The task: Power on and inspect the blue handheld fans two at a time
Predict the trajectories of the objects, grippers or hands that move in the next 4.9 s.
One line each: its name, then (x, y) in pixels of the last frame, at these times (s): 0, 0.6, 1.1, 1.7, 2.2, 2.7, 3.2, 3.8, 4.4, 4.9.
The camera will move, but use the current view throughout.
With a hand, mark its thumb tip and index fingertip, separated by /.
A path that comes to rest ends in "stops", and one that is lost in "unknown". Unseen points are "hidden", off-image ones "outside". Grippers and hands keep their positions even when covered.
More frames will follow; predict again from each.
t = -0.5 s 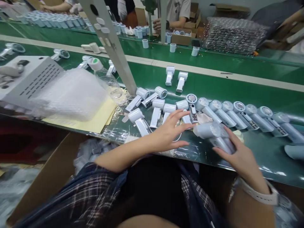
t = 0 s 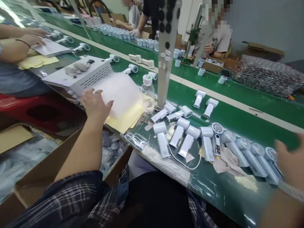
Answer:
light blue handheld fan: (199, 98) (198, 98) (218, 144) (202, 149) (206, 152) (202, 153) (192, 154) (201, 154) (233, 153) (206, 151)
bubble wrap bag: hidden (83, 66) (174, 120) (175, 118) (173, 123) (171, 123) (167, 121) (171, 126) (171, 126) (167, 121)
left hand: (118, 98)/(104, 92) (96, 93)/(89, 95) (186, 151)/(189, 141) (183, 144)/(186, 142) (187, 152)/(189, 150) (186, 142)/(190, 138) (182, 131)/(189, 123) (191, 141)/(200, 135) (182, 142)/(193, 141) (186, 139)/(187, 132)

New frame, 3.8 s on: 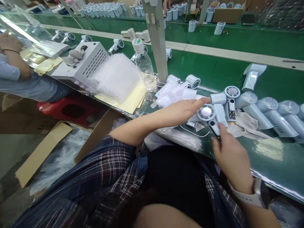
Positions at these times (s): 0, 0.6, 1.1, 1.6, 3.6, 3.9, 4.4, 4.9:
light blue handheld fan: (209, 118) (251, 110) (216, 115) (210, 110) hidden hidden hidden hidden
light blue handheld fan: (253, 75) (253, 75) (253, 75) (253, 75) hidden (191, 85) (192, 93) hidden
light blue handheld fan: (168, 54) (168, 54) (168, 54) (168, 54) hidden (205, 73) (209, 86) hidden
white charging cable: (196, 134) (196, 134) (196, 134) (196, 134) (196, 134) (196, 134) (196, 134) (183, 133)
left hand: (198, 107)/(209, 100) (188, 110)/(201, 108) (194, 109)/(195, 102) (194, 105)/(195, 97) (92, 110)/(91, 110) (180, 100)/(195, 92) (193, 97)/(202, 97) unknown
right hand: (214, 138)/(217, 122) (238, 125)/(231, 127) (216, 134)/(217, 126) (210, 132)/(212, 123) unknown

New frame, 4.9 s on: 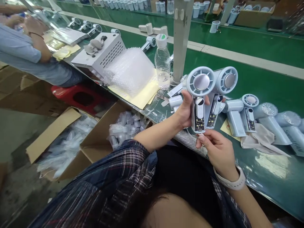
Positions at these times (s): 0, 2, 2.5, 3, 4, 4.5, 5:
light blue handheld fan: hidden (196, 103) (202, 103) (201, 106) (196, 107) (192, 104) (187, 103)
light blue handheld fan: hidden (210, 95) (211, 109) (209, 111) (213, 100) (209, 98) (202, 97)
white charging cable: (195, 136) (191, 138) (190, 143) (189, 141) (187, 137) (186, 139) (184, 136)
right hand: (198, 134)/(198, 137) (198, 135)/(198, 144) (198, 139)/(200, 140) unknown

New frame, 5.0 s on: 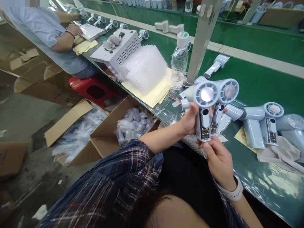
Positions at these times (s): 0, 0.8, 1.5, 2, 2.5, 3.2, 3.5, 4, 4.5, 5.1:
light blue handheld fan: (204, 106) (136, 55) (248, 64) (255, 73) (209, 89) (216, 106) (223, 98) (227, 113) (232, 118) (228, 118)
light blue handheld fan: (223, 101) (157, 85) stops
light blue handheld fan: (217, 66) (217, 66) (228, 73) (232, 76) (224, 86) (242, 99) (244, 92) (258, 137) (252, 136) (249, 138)
white charging cable: (196, 141) (207, 153) (213, 138) (213, 140) (210, 141) (206, 142) (227, 149) hidden hidden hidden
left hand: (189, 93)/(206, 113) (149, 64)/(147, 68) (256, 72)/(248, 67) (252, 81)/(246, 73) (213, 69)/(221, 88) (201, 103)/(219, 117) (223, 110)/(232, 118) (226, 135)/(223, 118) (230, 142)/(227, 124) (232, 141)/(224, 124)
right hand: (202, 144)/(197, 150) (217, 141)/(213, 145) (226, 135)/(218, 141) (229, 134)/(218, 141) (224, 133)/(214, 135) (223, 135)/(216, 146) (244, 142)/(247, 131) (244, 145)/(244, 136) (232, 147)/(240, 135) (234, 148)/(240, 138)

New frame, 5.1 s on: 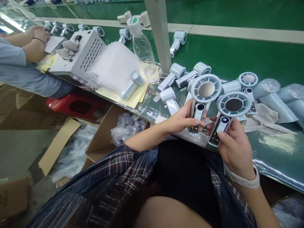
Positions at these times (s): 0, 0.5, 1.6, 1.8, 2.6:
light blue handheld fan: (202, 100) (199, 101) (202, 101) (206, 105) (208, 108)
light blue handheld fan: (228, 114) (228, 116) (233, 114) (233, 115) (238, 117)
left hand: (207, 122)/(202, 106) (203, 114)/(200, 106) (209, 115)/(199, 105) (202, 105)/(198, 106) (216, 120)/(212, 117)
right hand: (215, 128)/(220, 116) (219, 125)/(219, 118) (232, 119)/(223, 118) (238, 118)/(221, 114) (246, 118)/(221, 121)

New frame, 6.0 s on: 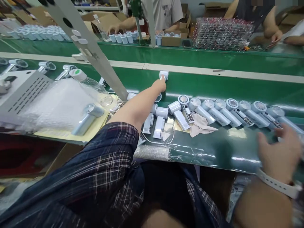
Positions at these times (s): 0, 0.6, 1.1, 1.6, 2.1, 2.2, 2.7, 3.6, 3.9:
light blue handheld fan: (163, 77) (139, 106) (132, 112) (128, 115) (125, 118) (124, 117) (127, 125) (130, 125) (131, 127)
light blue handheld fan: (185, 108) (191, 100) (145, 109) (144, 109) (138, 112) (137, 110) (143, 113) (175, 126) (174, 125)
white charging cable: (161, 142) (161, 142) (161, 142) (143, 151) (143, 153) (145, 151) (148, 154) (158, 150) (158, 150)
left hand: (171, 88)/(161, 76) (131, 105)/(150, 111) (114, 117)/(142, 117) (109, 110)/(143, 118) (102, 118)/(138, 122) (99, 116)/(137, 120) (102, 130)/(148, 124) (148, 138)/(150, 125) (148, 146)/(152, 128)
right hand: (258, 130)/(261, 119) (191, 114)/(196, 122) (173, 128)/(174, 128) (144, 146)/(151, 150) (146, 150)/(150, 154) (148, 147)/(152, 150) (154, 144)/(156, 150) (170, 141)/(173, 134) (168, 142)/(172, 132)

